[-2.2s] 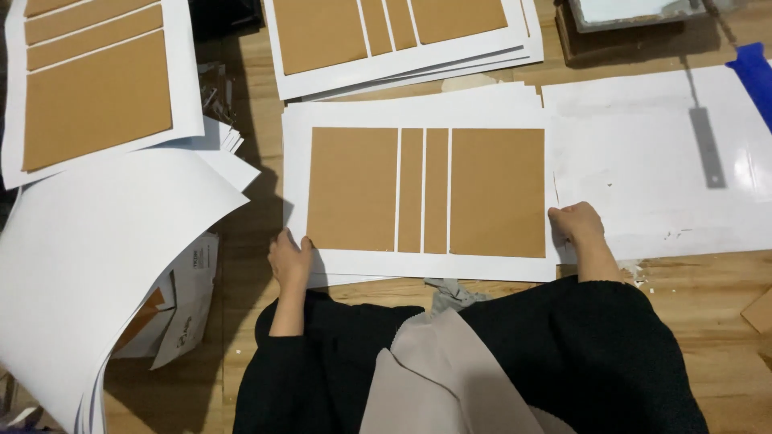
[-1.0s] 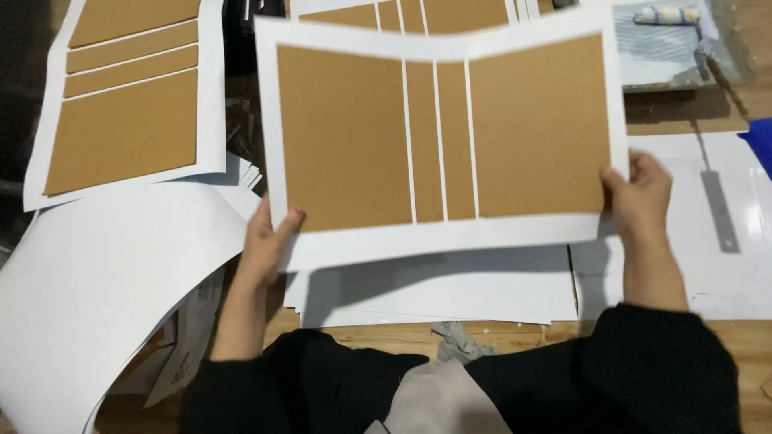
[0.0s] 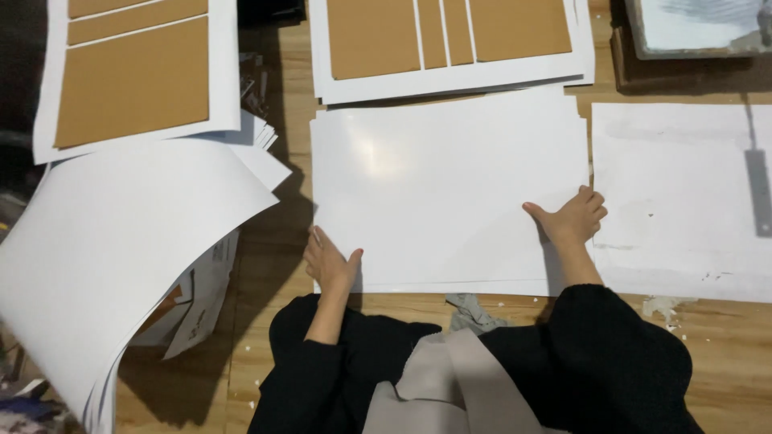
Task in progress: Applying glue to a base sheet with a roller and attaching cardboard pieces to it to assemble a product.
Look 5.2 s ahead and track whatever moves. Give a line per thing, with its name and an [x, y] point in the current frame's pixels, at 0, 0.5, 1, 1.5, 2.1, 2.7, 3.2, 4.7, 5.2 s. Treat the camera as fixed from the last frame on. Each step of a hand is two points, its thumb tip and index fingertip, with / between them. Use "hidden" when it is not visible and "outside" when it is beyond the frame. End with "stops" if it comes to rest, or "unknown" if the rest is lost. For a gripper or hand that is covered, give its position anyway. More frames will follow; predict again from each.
rectangular cardboard panel: hidden hidden outside outside [662, 187] [663, 199] [581, 272] [584, 230] [652, 192]
left hand: [360, 248]/[315, 223] [358, 234]/[318, 214] [396, 241]/[368, 213] [561, 270]/[566, 241] [607, 232]/[612, 206] [646, 209]/[642, 207] [494, 256]/[509, 259] [513, 248]/[511, 238] [531, 234]/[529, 221]
right hand: [526, 200]/[582, 188] [670, 319]/[714, 293] outside outside [715, 174]/[720, 165] [720, 180]/[711, 176] [693, 292]/[673, 279] [656, 264]/[667, 236] [709, 215]/[714, 197]

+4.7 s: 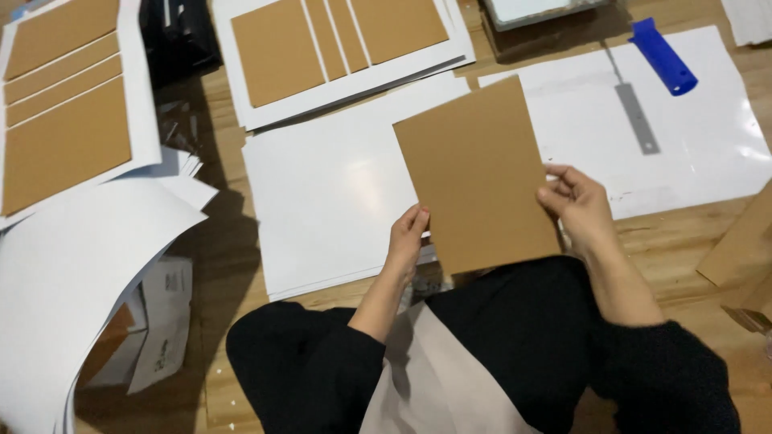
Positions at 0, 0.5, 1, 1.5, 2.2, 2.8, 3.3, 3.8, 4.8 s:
rectangular cardboard panel: [480, 181] [557, 143] [560, 135] stops
narrow cardboard strip: [736, 235] [736, 235] [736, 235] [748, 192] [592, 123] [627, 123] stops
narrow cardboard strip: hidden hidden hidden hidden [733, 204] [748, 203] [695, 149] [631, 113] [678, 128]
left hand: [426, 209]/[429, 203] [451, 199]/[451, 189] [455, 206]/[459, 194] [460, 200]/[466, 189] [501, 196]/[505, 173] [507, 191]/[512, 164] [506, 194]/[508, 167] [500, 195]/[502, 166] [507, 203]/[507, 167]
right hand: [539, 195]/[544, 171] [610, 153]/[612, 137] [711, 214]/[753, 239] [753, 224]/[751, 219] [612, 144]/[612, 134] [713, 209]/[746, 222] [706, 179]/[704, 168] [645, 122]/[645, 120] [686, 158]/[742, 150]

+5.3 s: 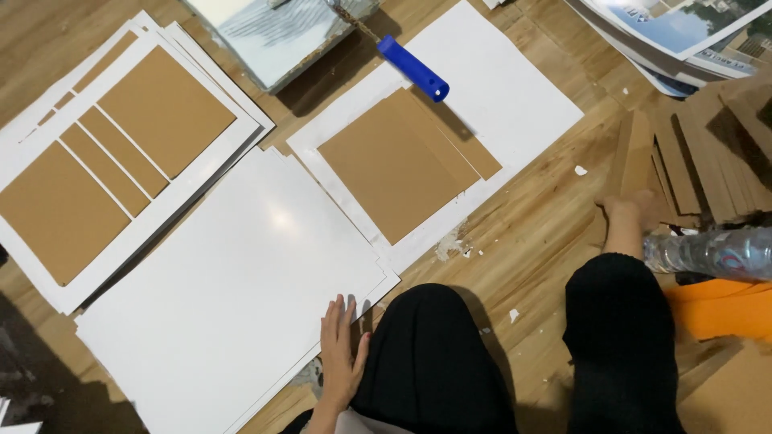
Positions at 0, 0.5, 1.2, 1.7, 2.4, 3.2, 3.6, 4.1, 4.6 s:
bunch of cardboard strips: [632, 163] [632, 166] [584, 179] [595, 169] stops
tall fanned stack of cardboard panels: [721, 151] [721, 151] [721, 151] outside outside outside outside outside outside
left hand: [368, 334]/[353, 301] [367, 345]/[354, 316] [366, 341]/[349, 313] [355, 351]/[334, 324] [351, 342]/[330, 318] [364, 349]/[348, 321] [358, 341]/[344, 319] [356, 333]/[340, 315] [360, 332]/[346, 313]
right hand: [598, 202]/[633, 204] [585, 197]/[614, 200] [553, 211]/[590, 207] [667, 112]/[660, 102] outside outside outside outside outside

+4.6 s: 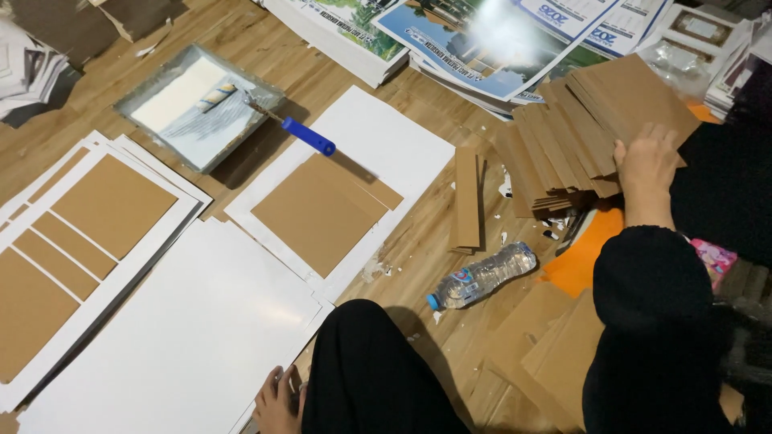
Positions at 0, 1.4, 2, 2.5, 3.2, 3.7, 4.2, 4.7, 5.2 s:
plastic water bottle with blue cap: [485, 276] [482, 281] [565, 248] [557, 249] stops
left hand: [307, 388]/[293, 371] [301, 392]/[292, 371] [359, 327]/[353, 299] [390, 353]/[390, 326] [389, 361]/[393, 335] [251, 374]/[240, 349] outside outside outside
right hand: [621, 142]/[648, 133] [477, 300]/[451, 271] [554, 243]/[596, 243] [550, 241]/[613, 255] [467, 243]/[500, 232] [470, 227]/[500, 220] [295, 360]/[291, 348] [282, 377]/[286, 362] [305, 377]/[315, 367]

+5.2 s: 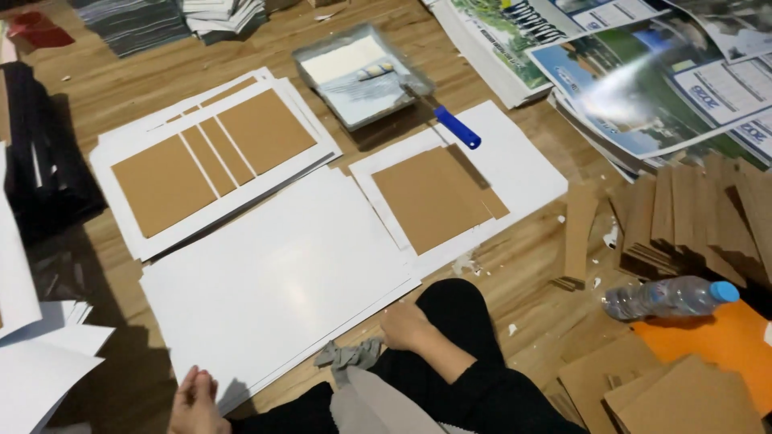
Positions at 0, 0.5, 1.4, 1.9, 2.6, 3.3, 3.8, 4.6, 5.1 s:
glue roller with blue handle: [432, 107] [432, 107] [432, 107] [432, 107] [457, 94] [457, 169] [543, 249] [471, 200] [489, 225]
left hand: [200, 376]/[194, 372] [328, 346]/[336, 363] [370, 389]/[361, 393] [345, 377]/[344, 366] [321, 348]/[309, 329] [322, 338]/[302, 308] [405, 293]/[400, 261] [447, 266]/[438, 244] [433, 272]/[430, 257]
right hand: [389, 334]/[399, 329] [382, 353]/[394, 342] [382, 375]/[391, 378] [433, 172]/[428, 174] [474, 115]/[462, 93] [488, 207]/[477, 199] [586, 305]/[568, 257] [498, 228]/[486, 211] [519, 253]/[504, 231]

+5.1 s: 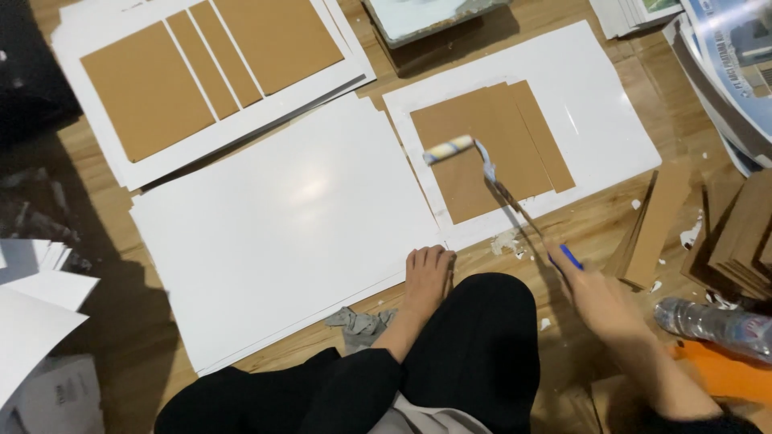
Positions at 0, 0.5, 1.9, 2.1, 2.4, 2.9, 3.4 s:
glue roller with blue handle: [531, 223] [567, 292] [596, 130] [677, 223] [627, 265] [582, 218] [652, 245]
left hand: [450, 269]/[451, 252] [456, 285]/[455, 276] [453, 264]/[451, 246] [462, 262]/[459, 247] [458, 262]/[458, 240] [456, 264]/[456, 244] [460, 264]/[460, 246]
right hand: [561, 275]/[549, 241] [620, 401]/[595, 331] [623, 188]/[629, 175] [741, 314]/[753, 281] [679, 326]/[676, 289] [614, 265]/[618, 241] [705, 304]/[716, 264]

